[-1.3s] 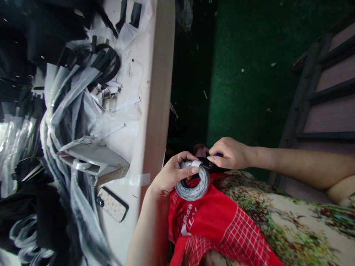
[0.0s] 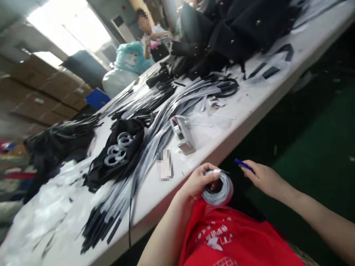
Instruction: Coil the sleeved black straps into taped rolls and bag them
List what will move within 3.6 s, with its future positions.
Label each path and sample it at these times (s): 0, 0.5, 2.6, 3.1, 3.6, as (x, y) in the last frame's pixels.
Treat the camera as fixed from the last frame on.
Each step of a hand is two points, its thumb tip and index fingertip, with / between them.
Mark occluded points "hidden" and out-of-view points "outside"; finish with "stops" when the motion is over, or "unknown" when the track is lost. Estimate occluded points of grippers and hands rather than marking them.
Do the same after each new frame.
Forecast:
coiled sleeved black strap: (217, 188) (148, 193) hidden hidden hidden
blue lighter: (243, 165) (195, 149) stops
sleeved black strap: (157, 144) (157, 144) (279, 150) (220, 180) (218, 180)
left hand: (222, 173)/(219, 173) (138, 185)/(141, 183) (182, 224)/(194, 244) (172, 222)/(174, 240) (173, 217)/(173, 234)
right hand: (242, 167)/(240, 168) (176, 185)/(178, 184) (289, 138)/(287, 138) (219, 184)/(207, 178) (213, 187)/(200, 171)

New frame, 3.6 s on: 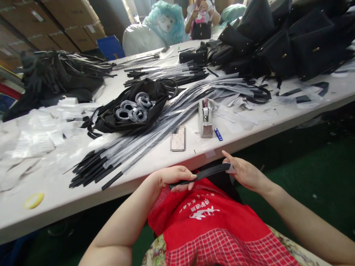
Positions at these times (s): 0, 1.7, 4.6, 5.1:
sleeved black strap: (226, 168) (213, 160) (228, 160) (234, 158)
left hand: (197, 176)/(192, 190) (216, 165)/(216, 158) unknown
right hand: (228, 169)/(222, 152) (225, 163)/(224, 164) (235, 164)/(227, 153) unknown

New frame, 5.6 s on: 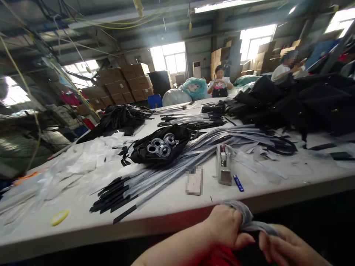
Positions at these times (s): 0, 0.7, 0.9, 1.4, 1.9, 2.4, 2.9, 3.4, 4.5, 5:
sleeved black strap: (245, 217) (227, 187) (231, 187) (229, 215) (229, 235) (224, 239) (228, 249) (224, 250) hidden hidden
left hand: (258, 234)/(241, 220) (212, 162)/(224, 168) (238, 195)/(230, 193) (231, 198)/(233, 227) (224, 203)/(225, 203) (219, 214)/(222, 219) (227, 234)/(226, 245) (223, 221)/(229, 241) unknown
right hand: (262, 235)/(258, 254) (240, 219)/(238, 229) (249, 212)/(247, 220) (240, 207)/(239, 220) (227, 231)/(227, 230) (219, 233)/(221, 234) (248, 166)/(247, 166) (260, 174)/(257, 173) (224, 219)/(220, 213) unknown

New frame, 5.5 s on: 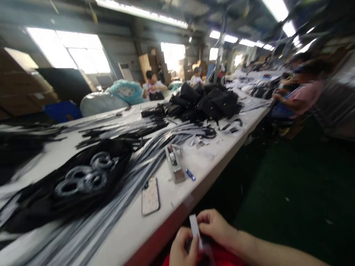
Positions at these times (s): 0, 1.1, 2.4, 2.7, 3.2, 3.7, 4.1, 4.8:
sleeved black strap: (204, 250) (204, 259) (197, 256) (201, 259) (200, 248) (180, 229) (172, 209) (171, 203)
white paper strip: (195, 228) (207, 249) (203, 250) (207, 255) (203, 245) (181, 220) (172, 214) (171, 209)
left hand: (199, 233)/(198, 239) (216, 264)/(205, 257) outside/(200, 245) outside/(202, 251) (207, 257)/(203, 258) (178, 215)/(185, 227) (171, 212)/(175, 214) (169, 209)/(173, 211)
right hand: (196, 229)/(194, 228) (203, 248)/(205, 246) (199, 242)/(202, 247) (202, 250)/(206, 249) (198, 236)/(202, 237) (189, 210)/(179, 210) (172, 167)/(174, 170) (172, 203)/(176, 208)

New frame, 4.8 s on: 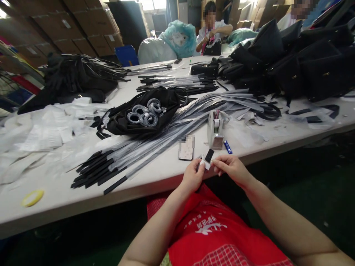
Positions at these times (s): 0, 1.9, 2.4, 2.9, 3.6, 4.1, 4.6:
sleeved black strap: (184, 133) (184, 133) (184, 133) (184, 133) (180, 132) (300, 139) (298, 173)

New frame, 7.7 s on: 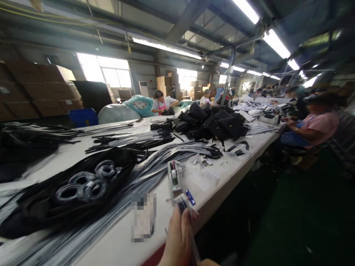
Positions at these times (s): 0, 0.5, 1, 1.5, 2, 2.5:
sleeved black strap: (184, 208) (193, 226) (188, 236) (183, 230) (185, 231) outside

